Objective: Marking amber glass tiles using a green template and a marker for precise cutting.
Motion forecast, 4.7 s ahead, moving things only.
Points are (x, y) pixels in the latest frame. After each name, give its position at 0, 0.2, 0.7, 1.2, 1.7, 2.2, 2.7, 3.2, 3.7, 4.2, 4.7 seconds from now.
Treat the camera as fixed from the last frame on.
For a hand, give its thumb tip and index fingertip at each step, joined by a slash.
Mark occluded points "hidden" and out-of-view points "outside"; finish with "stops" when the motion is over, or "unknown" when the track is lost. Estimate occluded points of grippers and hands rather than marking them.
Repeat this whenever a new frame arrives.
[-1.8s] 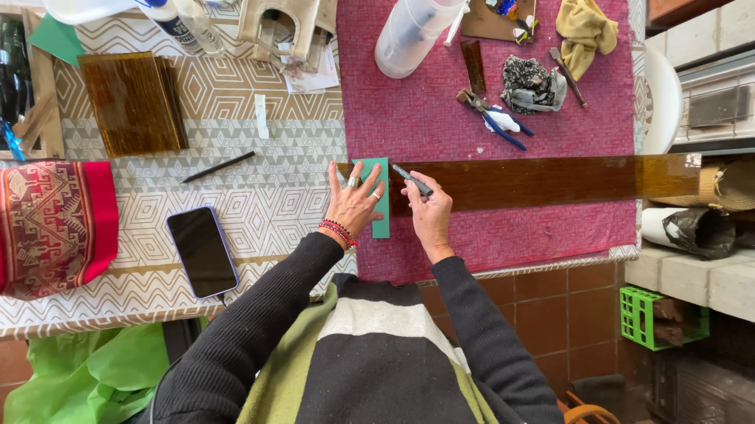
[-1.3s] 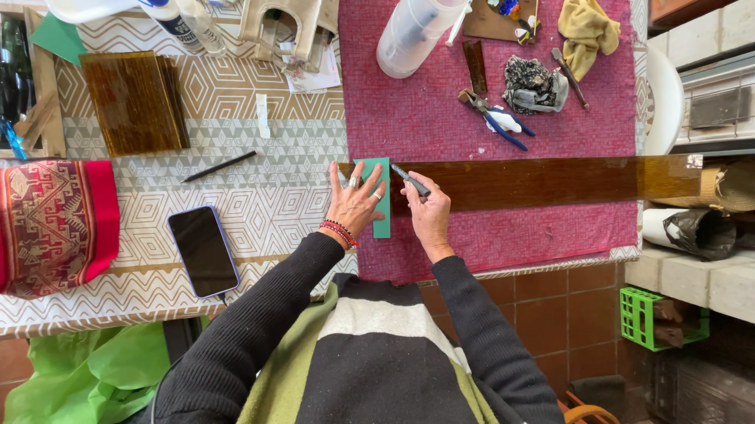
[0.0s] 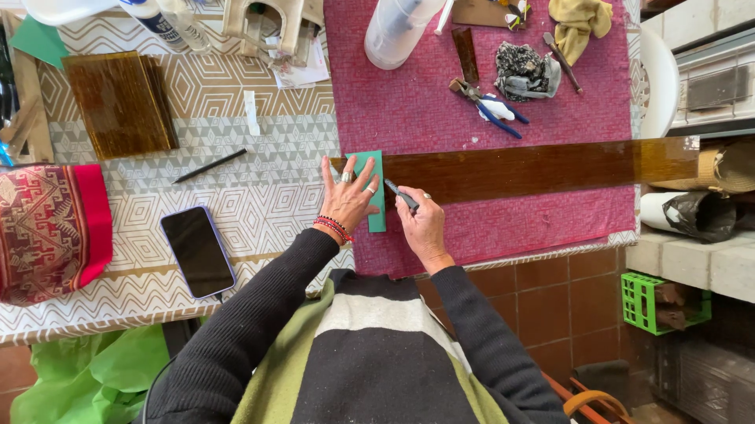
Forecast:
green template: (372, 183) (371, 182) (371, 182) (371, 181) (371, 180) (369, 182) (370, 184) (372, 184) (370, 183) (406, 192) (449, 181)
grey marker: (402, 194) (402, 200) (403, 209) (405, 223) (451, 217) (410, 217) (457, 146) (416, 207) (413, 208) (450, 225) (484, 221)
left hand: (375, 212)/(374, 176) (375, 212)/(374, 175) (375, 212)/(374, 175) (375, 211)/(375, 175) (375, 210)/(375, 176) (373, 213)/(373, 176) (373, 214)/(373, 179) (376, 214)/(372, 178) (354, 180)/(352, 149) (387, 199)/(393, 164) (425, 185)/(435, 137)
right hand: (399, 197)/(400, 188) (399, 202)/(401, 194) (400, 212)/(401, 204) (402, 224)/(403, 216) (428, 228)/(428, 219) (399, 235)/(399, 234) (430, 164)/(435, 166) (374, 229)/(395, 219) (371, 232)/(391, 221) (404, 241)/(425, 234) (440, 228)/(463, 225)

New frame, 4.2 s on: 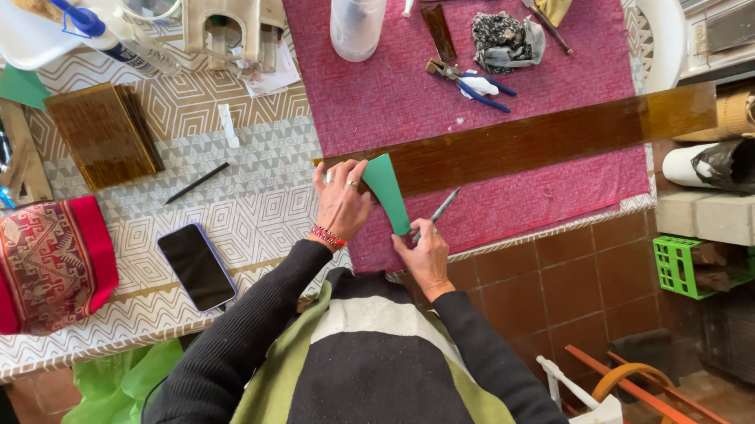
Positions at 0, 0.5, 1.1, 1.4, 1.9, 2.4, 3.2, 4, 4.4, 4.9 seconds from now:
green template: (386, 186) (431, 169) stops
grey marker: (436, 214) (473, 206) (479, 203) (479, 200) (477, 197) (492, 188) (468, 151) (466, 156) (465, 168) (466, 189)
left hand: (366, 196)/(365, 161) (408, 176)/(409, 127) (437, 192)/(424, 142) (436, 192)/(424, 141) (435, 194)/(423, 145) (433, 194)/(420, 144) stops
right hand: (392, 236)/(413, 226) (429, 218)/(452, 212) (433, 217)/(456, 210) (433, 218)/(455, 210) (433, 219)/(455, 207) (475, 195)/(490, 175) (471, 148)/(465, 147) (467, 152)/(464, 153) (467, 163)/(468, 164) (467, 182)/(468, 185)

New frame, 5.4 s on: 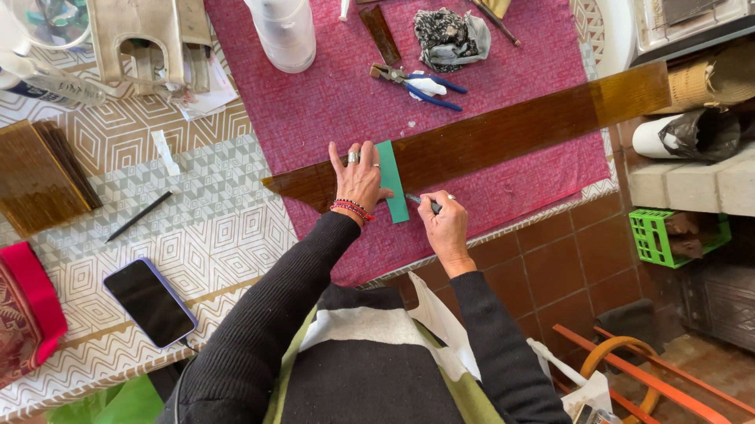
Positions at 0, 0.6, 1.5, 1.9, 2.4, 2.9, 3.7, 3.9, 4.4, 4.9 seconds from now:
green template: (387, 172) (389, 175) (432, 187) (453, 163) stops
grey marker: (423, 203) (432, 202) (485, 221) (500, 196) (496, 186) (508, 179) (485, 143) (483, 142) (481, 142) (483, 151)
left hand: (389, 198)/(369, 150) (391, 200)/(373, 150) (428, 203)/(423, 167) (453, 178)/(445, 135) (457, 186)/(445, 134) stops
right hand: (422, 198)/(425, 201) (396, 225)/(412, 214) (440, 235)/(460, 225) (455, 211)/(477, 202) (455, 207)/(476, 196) (485, 194)/(494, 180) (485, 143)/(483, 138) (482, 140)/(480, 136) (479, 140)/(477, 136) (481, 149)/(481, 145)

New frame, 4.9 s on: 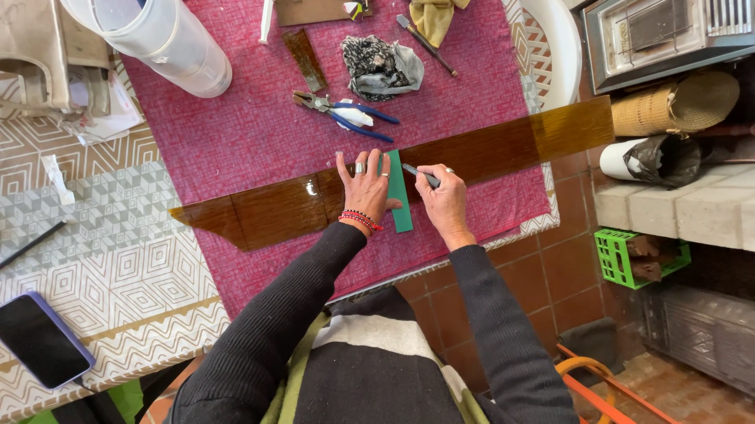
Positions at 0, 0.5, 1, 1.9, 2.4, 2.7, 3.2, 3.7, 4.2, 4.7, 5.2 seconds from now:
green template: (394, 183) (394, 182) (394, 183) (432, 194) (440, 193) (385, 186) (368, 187) (422, 190) (367, 181) stops
grey marker: (421, 175) (425, 205) (435, 215) (464, 238) (467, 229) (424, 219) (409, 201) (466, 218) (413, 200) (416, 201) (427, 172)
long amber glass strip: (407, 175) (407, 175) (407, 175) (407, 175) (407, 175) (388, 179) (383, 182) (331, 189) (313, 194) (308, 198) (308, 198)
left hand: (397, 209)/(383, 155) (397, 208)/(383, 155) (397, 210)/(382, 156) (371, 220)/(362, 161) (377, 217)/(368, 155) (356, 220)/(347, 157) (354, 225)/(345, 158) (300, 233)/(286, 164) (302, 231)/(290, 177) (366, 213)/(378, 192) (371, 216)/(377, 193)
right hand: (419, 173)/(419, 169) (423, 205)/(424, 203) (430, 217)/(431, 211) (427, 239)/(447, 235) (428, 237)/(448, 231) (416, 227)/(418, 229) (376, 222)/(389, 217) (425, 225)/(445, 222) (372, 218)/(390, 209) (375, 219)/(394, 207) (431, 172)/(428, 162)

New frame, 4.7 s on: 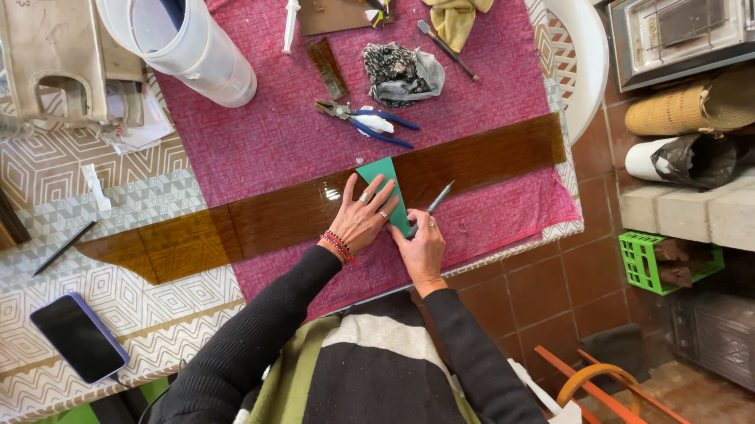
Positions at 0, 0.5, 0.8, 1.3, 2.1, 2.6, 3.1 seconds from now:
grey marker: (432, 207) (444, 179) (423, 174) (415, 174) (413, 175) stops
right hand: (391, 225)/(410, 213) (448, 179)/(444, 168) (421, 177)/(424, 170) (417, 173)/(417, 171) (412, 173)/(413, 172) stops

